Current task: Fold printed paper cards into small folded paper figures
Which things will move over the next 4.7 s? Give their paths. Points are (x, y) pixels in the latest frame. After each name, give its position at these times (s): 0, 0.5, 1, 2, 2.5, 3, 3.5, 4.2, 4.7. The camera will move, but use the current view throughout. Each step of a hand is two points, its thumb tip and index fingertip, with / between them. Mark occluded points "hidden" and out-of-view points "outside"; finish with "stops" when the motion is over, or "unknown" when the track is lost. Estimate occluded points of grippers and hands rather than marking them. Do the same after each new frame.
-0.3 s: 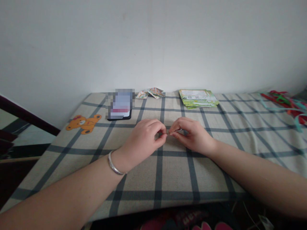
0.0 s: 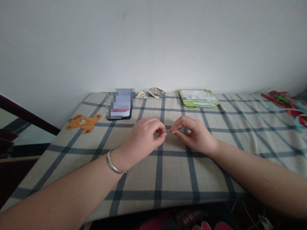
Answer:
green and white folded paper card: (173, 132) (171, 129) (172, 132) (173, 126) (171, 125) (170, 125) (168, 128) (166, 126) (166, 126)
left hand: (163, 133)/(163, 135) (161, 132)/(161, 133) (166, 134)/(165, 136) (165, 131)/(162, 137) (163, 128)/(160, 136) (171, 131)/(166, 135) (171, 133)/(167, 129) (166, 130)/(166, 120) (165, 129)/(165, 119)
right hand: (174, 132)/(174, 134) (175, 129)/(176, 132) (172, 134)/(171, 135) (173, 128)/(172, 124) (171, 131)/(174, 123) (171, 131)/(170, 122) (168, 134)/(167, 127) (169, 135)/(166, 128) (170, 133)/(165, 128)

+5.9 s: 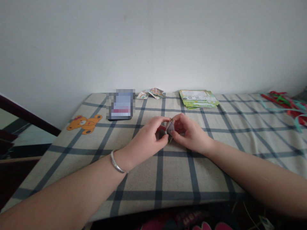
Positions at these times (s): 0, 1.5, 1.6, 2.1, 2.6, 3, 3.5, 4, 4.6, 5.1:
green and white folded paper card: (170, 129) (170, 131) (169, 131) (167, 131) (167, 134) (167, 136) stops
left hand: (166, 135)/(171, 121) (166, 135)/(170, 123) (165, 135)/(170, 124) (163, 131)/(169, 126) (163, 129)/(171, 124) (164, 134)/(172, 127) (162, 137)/(169, 133) (162, 139)/(167, 135) (162, 139)/(166, 136) (166, 137)/(169, 130)
right hand: (172, 134)/(172, 127) (173, 130)/(175, 128) (173, 130)/(175, 129) (171, 131)/(176, 132) (172, 131)/(175, 130) (175, 133)/(174, 134) (175, 136)/(174, 138) (176, 135)/(174, 137) (176, 136)/(173, 136) (177, 135)/(171, 133)

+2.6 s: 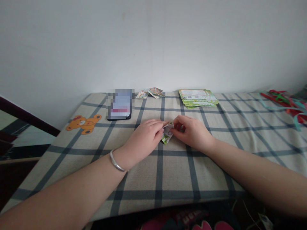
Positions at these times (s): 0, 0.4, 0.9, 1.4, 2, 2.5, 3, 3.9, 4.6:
left hand: (163, 129)/(170, 124) (164, 133)/(171, 127) (162, 137)/(169, 132) (162, 139)/(167, 135) (162, 139)/(166, 135) (165, 136)/(169, 129) (165, 138)/(169, 127) (162, 135)/(164, 135) (162, 137)/(165, 135)
right hand: (172, 131)/(175, 130) (174, 132)/(174, 133) (175, 135)/(173, 137) (176, 135)/(174, 137) (176, 136)/(172, 135) (176, 135)/(171, 133) (175, 133)/(170, 132) (175, 141)/(171, 141) (174, 144)/(171, 143)

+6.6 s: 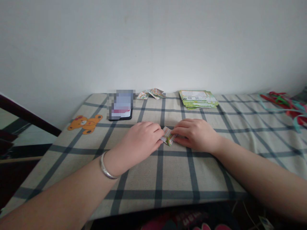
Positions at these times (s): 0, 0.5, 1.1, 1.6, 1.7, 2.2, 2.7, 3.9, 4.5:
green and white folded paper card: (167, 136) (167, 136) (167, 137) (168, 136) (168, 136) (168, 137) (167, 137) (168, 136) (168, 129)
left hand: (162, 141)/(162, 137) (164, 140)/(162, 136) (162, 138)/(160, 138) (160, 135)/(159, 137) (160, 135)/(158, 137) (161, 134)/(159, 136) (162, 131)/(158, 136) (164, 136)/(162, 134) (164, 130)/(166, 122)
right hand: (175, 140)/(173, 135) (172, 143)/(171, 140) (172, 139)/(170, 138) (175, 136)/(176, 137) (175, 135)/(176, 137) (172, 132)/(178, 136) (168, 131)/(177, 135) (174, 134)/(174, 135) (175, 130)/(178, 131)

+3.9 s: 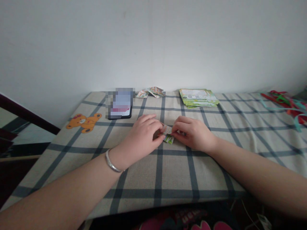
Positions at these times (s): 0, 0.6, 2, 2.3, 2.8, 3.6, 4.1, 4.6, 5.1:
green and white folded paper card: (168, 135) (168, 128) (171, 127) (171, 131) (167, 131) (166, 127) (169, 132) stops
left hand: (163, 135)/(162, 133) (163, 129)/(165, 121) (165, 135)/(171, 113) (164, 137)/(174, 119) (167, 139)/(172, 116) (165, 136)/(164, 119) (166, 138)/(168, 124) (163, 136)/(164, 135) (162, 136)/(161, 137)
right hand: (174, 133)/(174, 134) (175, 129)/(178, 130) (173, 132)/(177, 129) (174, 130)/(177, 126) (172, 128)/(172, 124) (173, 128)/(167, 121) (174, 126)/(169, 124) (173, 136)/(169, 135) (172, 134)/(172, 135)

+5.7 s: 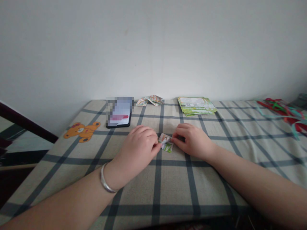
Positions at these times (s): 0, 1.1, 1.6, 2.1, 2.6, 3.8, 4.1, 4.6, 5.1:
left hand: (161, 144)/(156, 147) (161, 139)/(154, 145) (159, 139)/(155, 144) (159, 140)/(159, 142) (159, 147)/(164, 147) (162, 150)/(166, 144) (161, 151)/(167, 144) (161, 150)/(167, 142) (160, 150)/(165, 145)
right hand: (173, 139)/(175, 141) (171, 139)/(171, 138) (171, 141)/(168, 141) (171, 140)/(165, 139) (172, 141)/(166, 140) (173, 138)/(166, 139) (172, 140)/(167, 139) (174, 142)/(167, 142) (173, 142)/(166, 143)

